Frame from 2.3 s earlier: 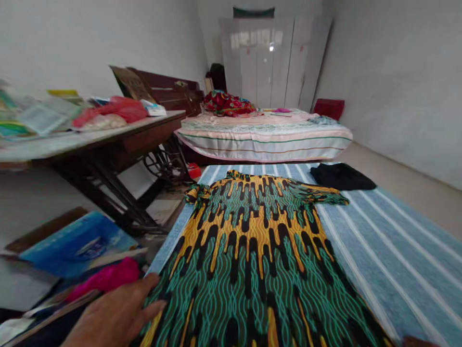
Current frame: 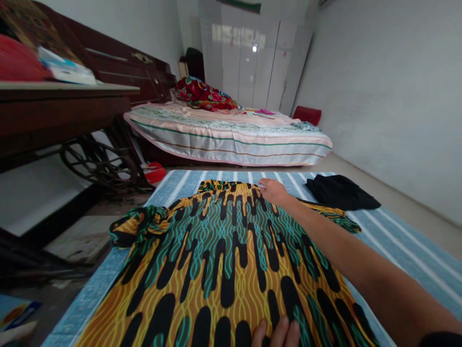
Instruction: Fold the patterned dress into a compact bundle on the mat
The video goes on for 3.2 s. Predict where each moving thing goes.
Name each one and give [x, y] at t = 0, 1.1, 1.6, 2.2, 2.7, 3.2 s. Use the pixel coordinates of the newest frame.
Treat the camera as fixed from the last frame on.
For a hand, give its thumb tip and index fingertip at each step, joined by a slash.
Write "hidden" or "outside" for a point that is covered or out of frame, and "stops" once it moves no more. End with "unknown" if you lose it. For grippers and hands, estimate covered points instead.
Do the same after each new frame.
green, yellow and black patterned dress: [232, 275] [222, 290] [212, 279] [216, 276] [220, 274] [220, 272]
right hand: [261, 188]/[260, 186] [218, 272]/[225, 240] [218, 272]/[223, 242] unknown

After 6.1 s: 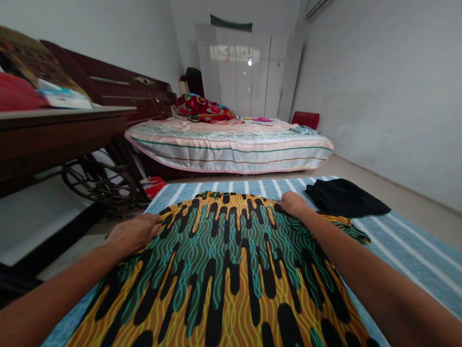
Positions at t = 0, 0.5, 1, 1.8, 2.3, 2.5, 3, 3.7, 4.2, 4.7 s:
green, yellow and black patterned dress: [231, 280] [232, 279] [232, 280] [227, 290] [226, 292] [227, 286] [226, 287] [227, 286] [225, 288] [222, 292]
right hand: [281, 202]/[283, 202] [284, 197]/[286, 197] [275, 195]/[279, 196] [260, 204]/[259, 204] [257, 201]/[258, 202] [248, 195]/[250, 198] [245, 194]/[247, 196] [246, 196]/[248, 197] [246, 203]/[246, 203] [256, 214]/[256, 213]

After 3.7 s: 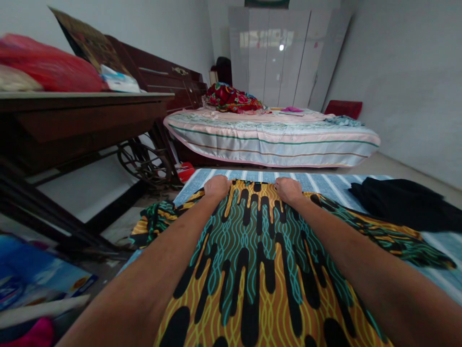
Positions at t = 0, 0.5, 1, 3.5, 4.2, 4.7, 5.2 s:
green, yellow and black patterned dress: [253, 273] [252, 275] [251, 279] [266, 321] [267, 313] [265, 301] [247, 283]
left hand: [230, 182]/[225, 185] [228, 190]/[228, 189] [231, 206]/[231, 203] [291, 261]/[270, 233] [292, 261]/[270, 234] [277, 242]/[269, 237] [274, 248]/[271, 232]
right hand: [276, 185]/[277, 186] [277, 192]/[277, 192] [291, 205]/[290, 205] unknown

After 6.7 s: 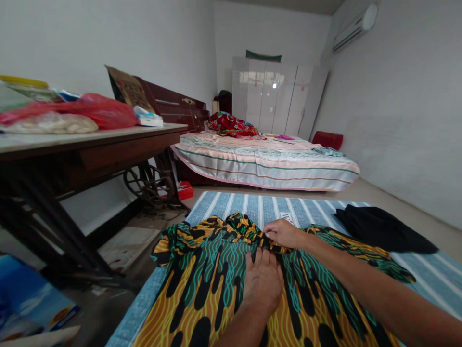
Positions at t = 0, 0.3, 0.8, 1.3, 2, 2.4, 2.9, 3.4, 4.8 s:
right hand: [269, 236]/[267, 240] [271, 227]/[268, 226] [266, 225]/[266, 224] [260, 225]/[261, 221] [245, 219]/[246, 216] [255, 213]/[257, 210] [257, 210]/[259, 209] [260, 207]/[260, 207] [274, 227]/[273, 223]

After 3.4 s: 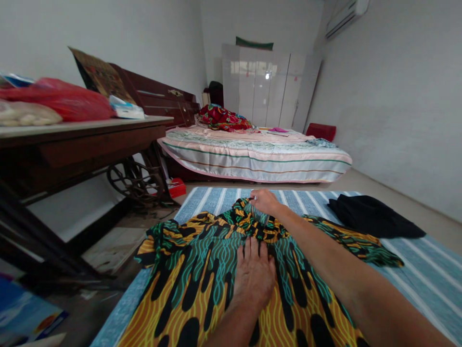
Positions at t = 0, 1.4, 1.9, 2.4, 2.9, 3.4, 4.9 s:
right hand: [252, 201]/[251, 201] [266, 221]/[265, 218] [255, 218]/[255, 217] [250, 218]/[251, 214] [253, 216]/[253, 212] [256, 217]/[257, 213] [244, 198]/[245, 198]

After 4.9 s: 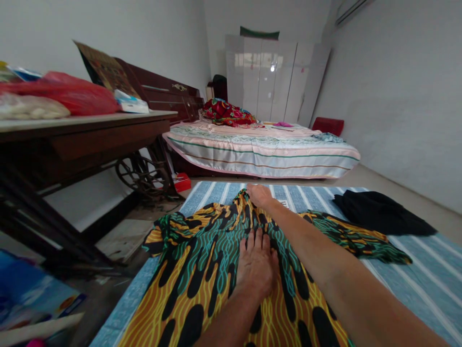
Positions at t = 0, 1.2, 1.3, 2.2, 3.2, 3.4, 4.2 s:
left hand: [273, 250]/[267, 236] [274, 250]/[267, 236] [274, 250]/[267, 236] [274, 251]/[267, 236] [260, 247]/[263, 231] [245, 229]/[251, 226] [211, 208]/[212, 204]
right hand: [247, 192]/[247, 192] [254, 202]/[253, 200] [256, 200]/[253, 198] [263, 212]/[263, 211] [264, 233]/[256, 227] [260, 243]/[253, 230] [257, 245]/[251, 243]

